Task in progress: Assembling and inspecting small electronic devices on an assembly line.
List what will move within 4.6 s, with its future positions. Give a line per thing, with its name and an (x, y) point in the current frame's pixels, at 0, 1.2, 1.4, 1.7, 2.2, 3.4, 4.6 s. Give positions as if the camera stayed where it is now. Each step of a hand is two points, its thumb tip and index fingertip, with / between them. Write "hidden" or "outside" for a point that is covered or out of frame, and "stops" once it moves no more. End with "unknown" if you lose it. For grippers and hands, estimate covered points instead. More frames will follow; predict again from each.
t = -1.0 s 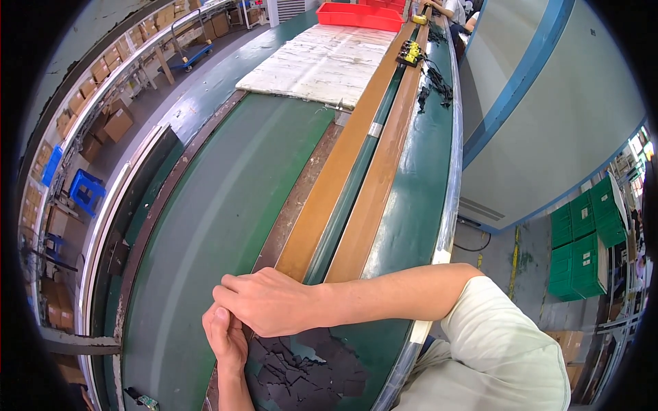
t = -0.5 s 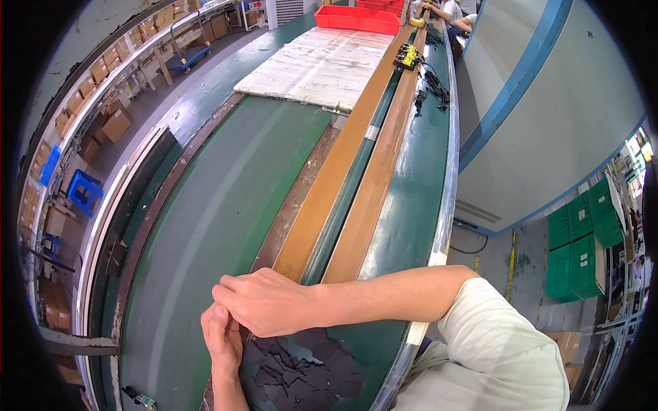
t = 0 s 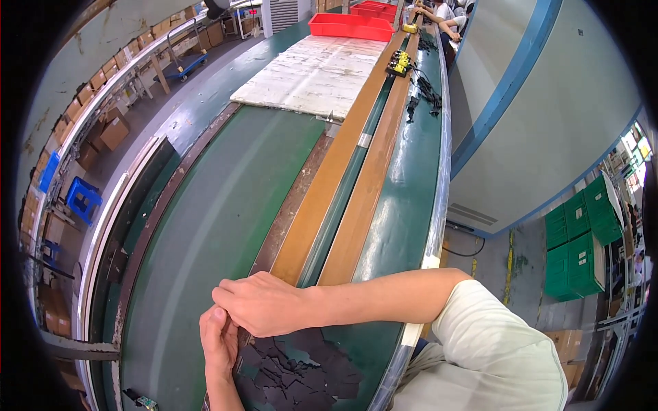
left hand: (214, 308)/(234, 301) (236, 309)/(252, 311) (232, 308)/(252, 311) (230, 309)/(250, 312) (237, 302)/(258, 311) (229, 295)/(259, 299) (232, 302)/(262, 305)
right hand: (231, 312)/(233, 304) (243, 307)/(235, 302) (242, 306)/(237, 302) (239, 311)/(234, 302) (242, 306)/(234, 300) (236, 299)/(238, 301) (244, 283)/(250, 290)

